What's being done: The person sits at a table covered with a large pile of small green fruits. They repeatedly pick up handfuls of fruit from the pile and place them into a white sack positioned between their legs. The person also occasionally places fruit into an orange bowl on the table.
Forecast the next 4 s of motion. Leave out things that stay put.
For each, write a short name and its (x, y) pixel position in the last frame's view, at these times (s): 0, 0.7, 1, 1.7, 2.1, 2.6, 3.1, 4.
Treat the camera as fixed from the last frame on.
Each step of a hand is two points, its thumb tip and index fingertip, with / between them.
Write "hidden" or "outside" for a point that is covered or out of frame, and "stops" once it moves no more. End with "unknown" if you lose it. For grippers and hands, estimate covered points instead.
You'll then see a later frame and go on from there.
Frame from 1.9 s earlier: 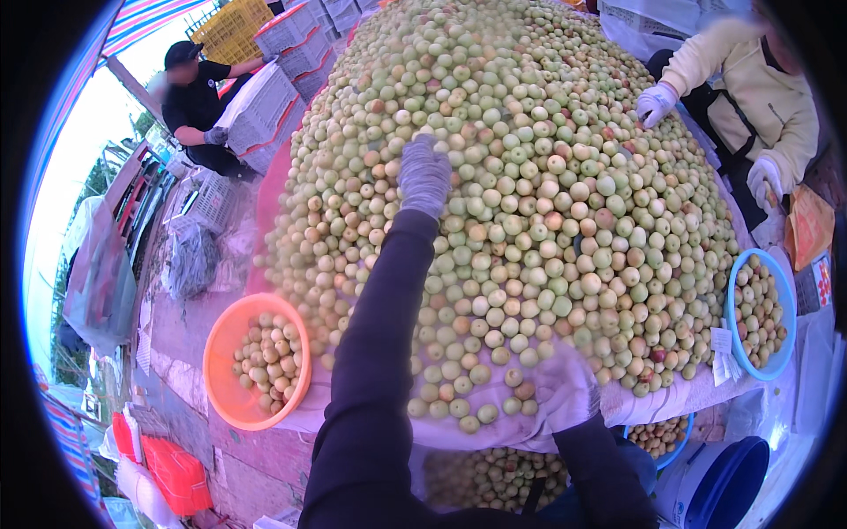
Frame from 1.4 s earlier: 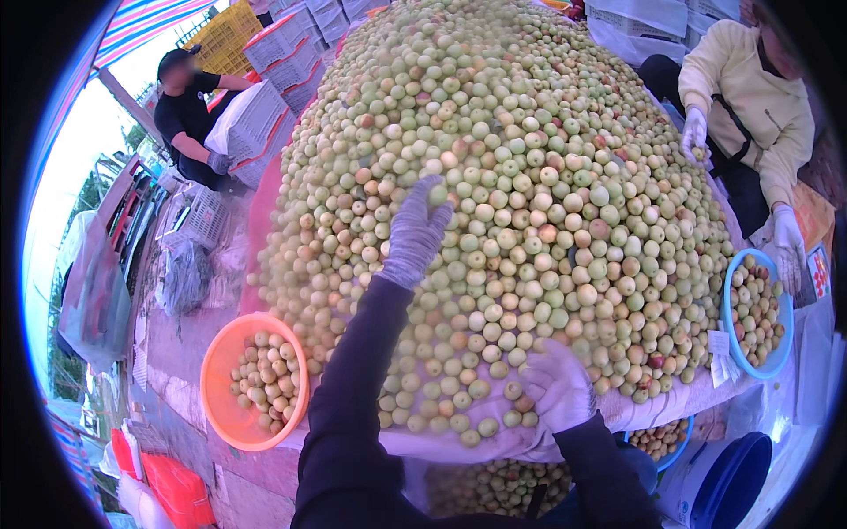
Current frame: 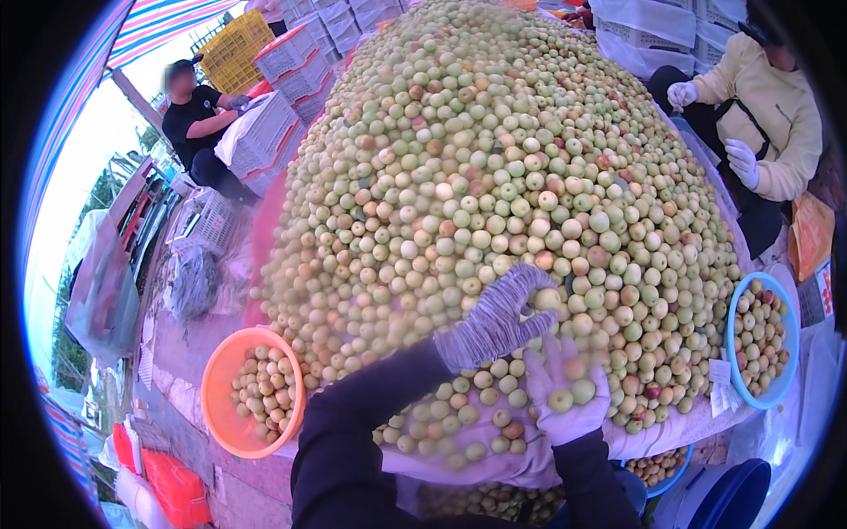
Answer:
handful of green fruits: (572, 387) (565, 375) (560, 372) (564, 374) (649, 444) hidden hidden hidden
small green fruit: hidden hidden hidden (401, 126) (551, 379) hidden hidden hidden
left hand: (546, 313)/(547, 278) (381, 125)/(382, 124) (403, 153)/(391, 157) (415, 126)/(410, 124) (597, 339)/(601, 325) (670, 477)/(677, 456) (362, 407)/(368, 392) (368, 380)/(356, 355)
right hand: (597, 364)/(567, 341) (603, 357)/(569, 333) (601, 352)/(567, 329) (603, 352)/(567, 331) (686, 439)/(670, 407) (686, 517)/(681, 498) (637, 460)/(631, 444) (561, 391)/(558, 373)

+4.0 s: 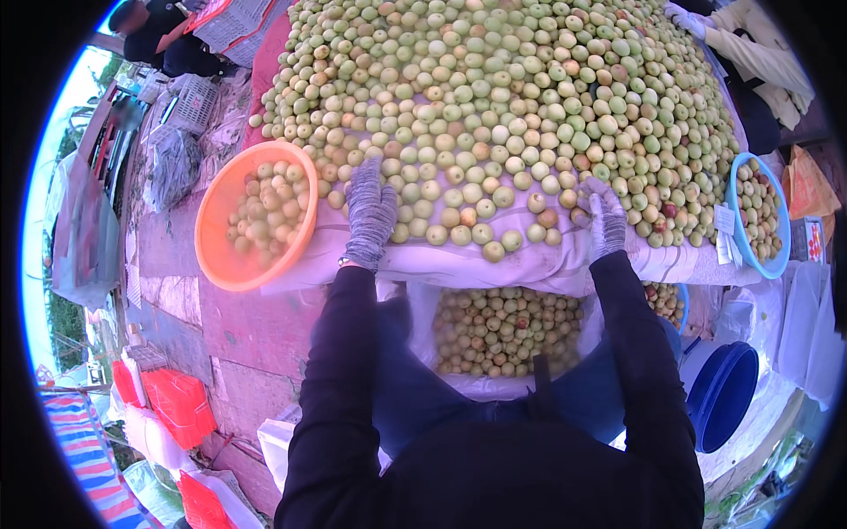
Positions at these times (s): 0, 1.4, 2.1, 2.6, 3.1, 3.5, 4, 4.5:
left hand: (385, 184)/(371, 158) (390, 224)/(382, 211) unknown
right hand: (588, 193)/(582, 178) (614, 210)/(608, 196) (596, 207)/(595, 192) (585, 213)/(580, 193) (572, 215)/(572, 192) (551, 250)/(532, 237) (756, 373)/(762, 374) (595, 263)/(584, 244)

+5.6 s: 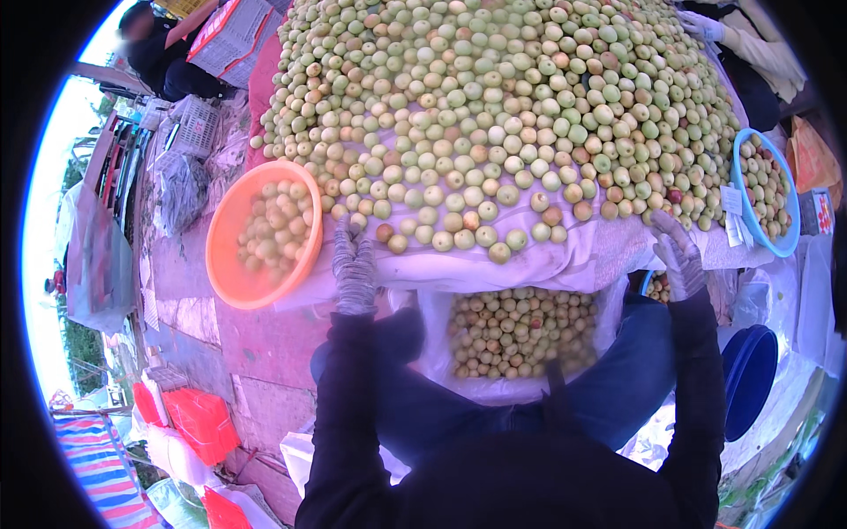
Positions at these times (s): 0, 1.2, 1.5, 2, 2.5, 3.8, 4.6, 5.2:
pair of yellowish fruits: hidden hidden (442, 219) (432, 223) (396, 220) hidden hidden hidden
handful of green fruits: (496, 225) (496, 225) (496, 225) (496, 225) (496, 225) (529, 253) hidden hidden
left hand: (361, 239)/(342, 213) (438, 191)/(438, 186) (451, 235)/(449, 215) (418, 206)/(440, 194) (360, 213)/(388, 187) (513, 263)/(523, 215) (481, 211)/(480, 186) (472, 171)/(456, 137)
right hand: (665, 244)/(662, 222) (585, 195)/(581, 181) (581, 197)/(578, 183) (584, 197)/(578, 182) (587, 195)/(581, 181) (536, 238)/(535, 213) (582, 178)/(574, 168) (491, 189)/(494, 145)

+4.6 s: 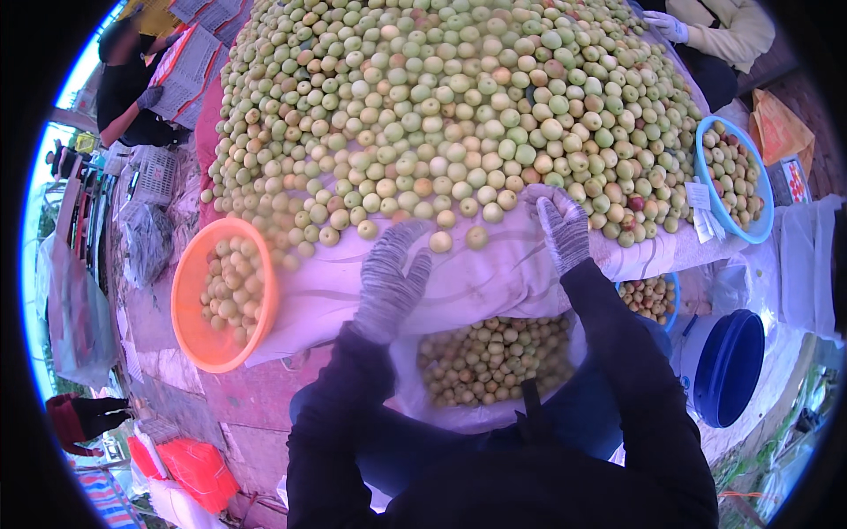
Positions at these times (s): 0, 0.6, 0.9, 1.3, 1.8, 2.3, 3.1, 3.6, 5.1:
orange-tinted fruit: hidden hidden (492, 182) (492, 182) (456, 183) hidden hidden hidden hidden
left hand: (429, 252)/(425, 226) (419, 206)/(400, 171) (408, 270)/(396, 225) (419, 300)/(405, 263) (328, 281)/(313, 259) (327, 263)/(319, 241) (328, 260)/(311, 234) (327, 259)/(316, 234) (345, 205)/(332, 187)
right hand: (533, 201)/(524, 190) (440, 223)/(439, 176) (453, 283)/(444, 234) (515, 232)/(515, 202) (433, 196)/(451, 173) (282, 311)/(274, 277) (419, 290)/(426, 271) (440, 274)/(422, 273) (487, 191)/(496, 161)

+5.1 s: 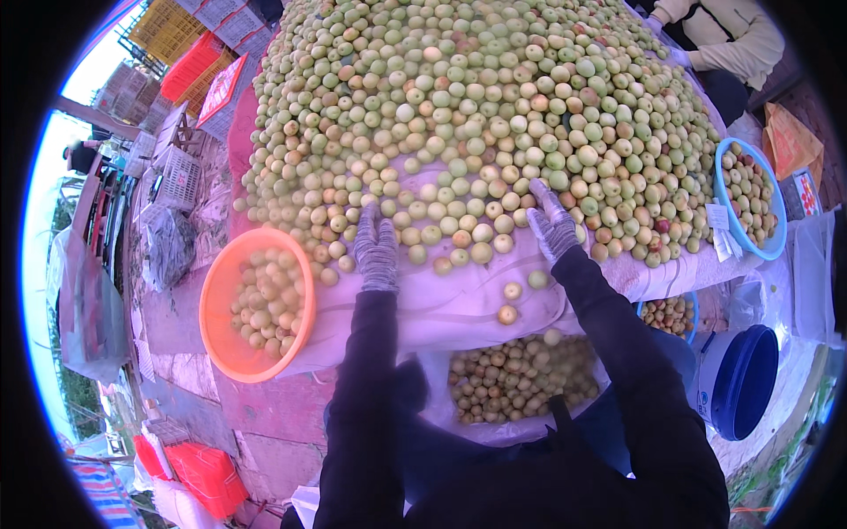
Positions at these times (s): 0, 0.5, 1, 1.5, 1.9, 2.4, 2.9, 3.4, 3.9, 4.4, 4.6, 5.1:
handful of green fruits: (463, 225) (479, 239) (549, 298) hidden hidden hidden hidden hidden hidden hidden hidden hidden
pair of yellowish fruits: hidden hidden hidden hidden hidden (535, 221) (735, 326) hidden hidden hidden hidden hidden
few small yellowish fruits: hidden hidden hidden hidden hidden hidden hidden (538, 112) (619, 258) hidden hidden hidden
left hand: (384, 222)/(371, 203) (448, 218)/(447, 197) (533, 315)/(538, 277) (487, 269)/(468, 236) (487, 296)/(490, 280) (477, 131)/(476, 118) (466, 169)/(460, 158) (543, 139)/(547, 113) (604, 264)/(610, 225) (363, 136)/(338, 119) (350, 88)/(324, 77) (402, 60)/(383, 56)
right hand: (525, 213)/(532, 184) (504, 201)/(495, 186) (546, 269)/(533, 251) (465, 236)/(456, 205) (483, 184)/(494, 155) (521, 231)/(525, 215) (755, 318)/(741, 312) (655, 239)/(635, 221) (649, 255)/(631, 243) (664, 170)/(649, 147) (522, 88)/(535, 56) (454, 41)/(462, 21)

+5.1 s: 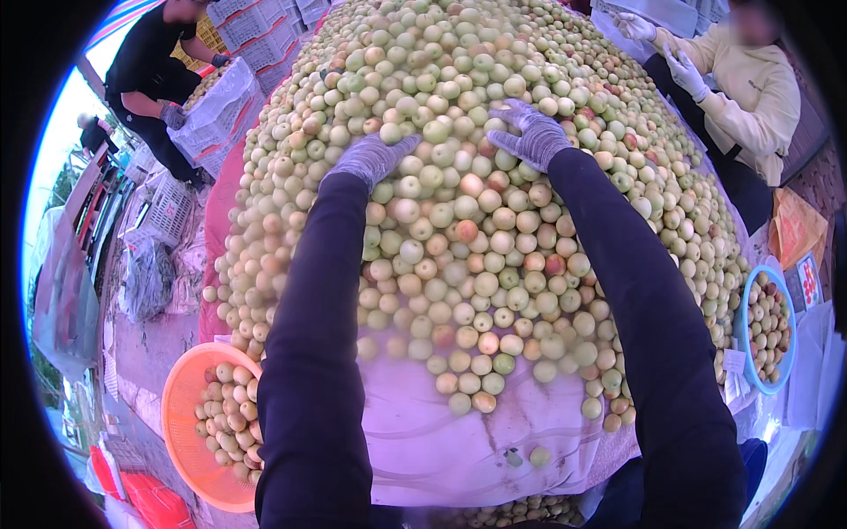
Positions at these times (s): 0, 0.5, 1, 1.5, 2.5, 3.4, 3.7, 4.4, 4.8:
small yellowish fruit: hidden hidden hidden hidden hidden hidden hidden (414, 470) (219, 431)
left hand: (417, 154)/(395, 141) (446, 244)/(428, 215) (435, 355)/(419, 294) (467, 455)/(450, 413) (519, 436)/(511, 399) (572, 329)/(571, 307) (527, 366)/(528, 345) (434, 471)/(420, 455) (245, 442)/(228, 423)
right hand: (485, 138)/(496, 110) (489, 252)/(498, 210) (515, 357)/(517, 295) (534, 425)/(537, 384) (599, 428)/(609, 394) (668, 404)/(647, 386) (636, 395)/(621, 377) (616, 392)/(606, 373) (576, 364)/(578, 344)

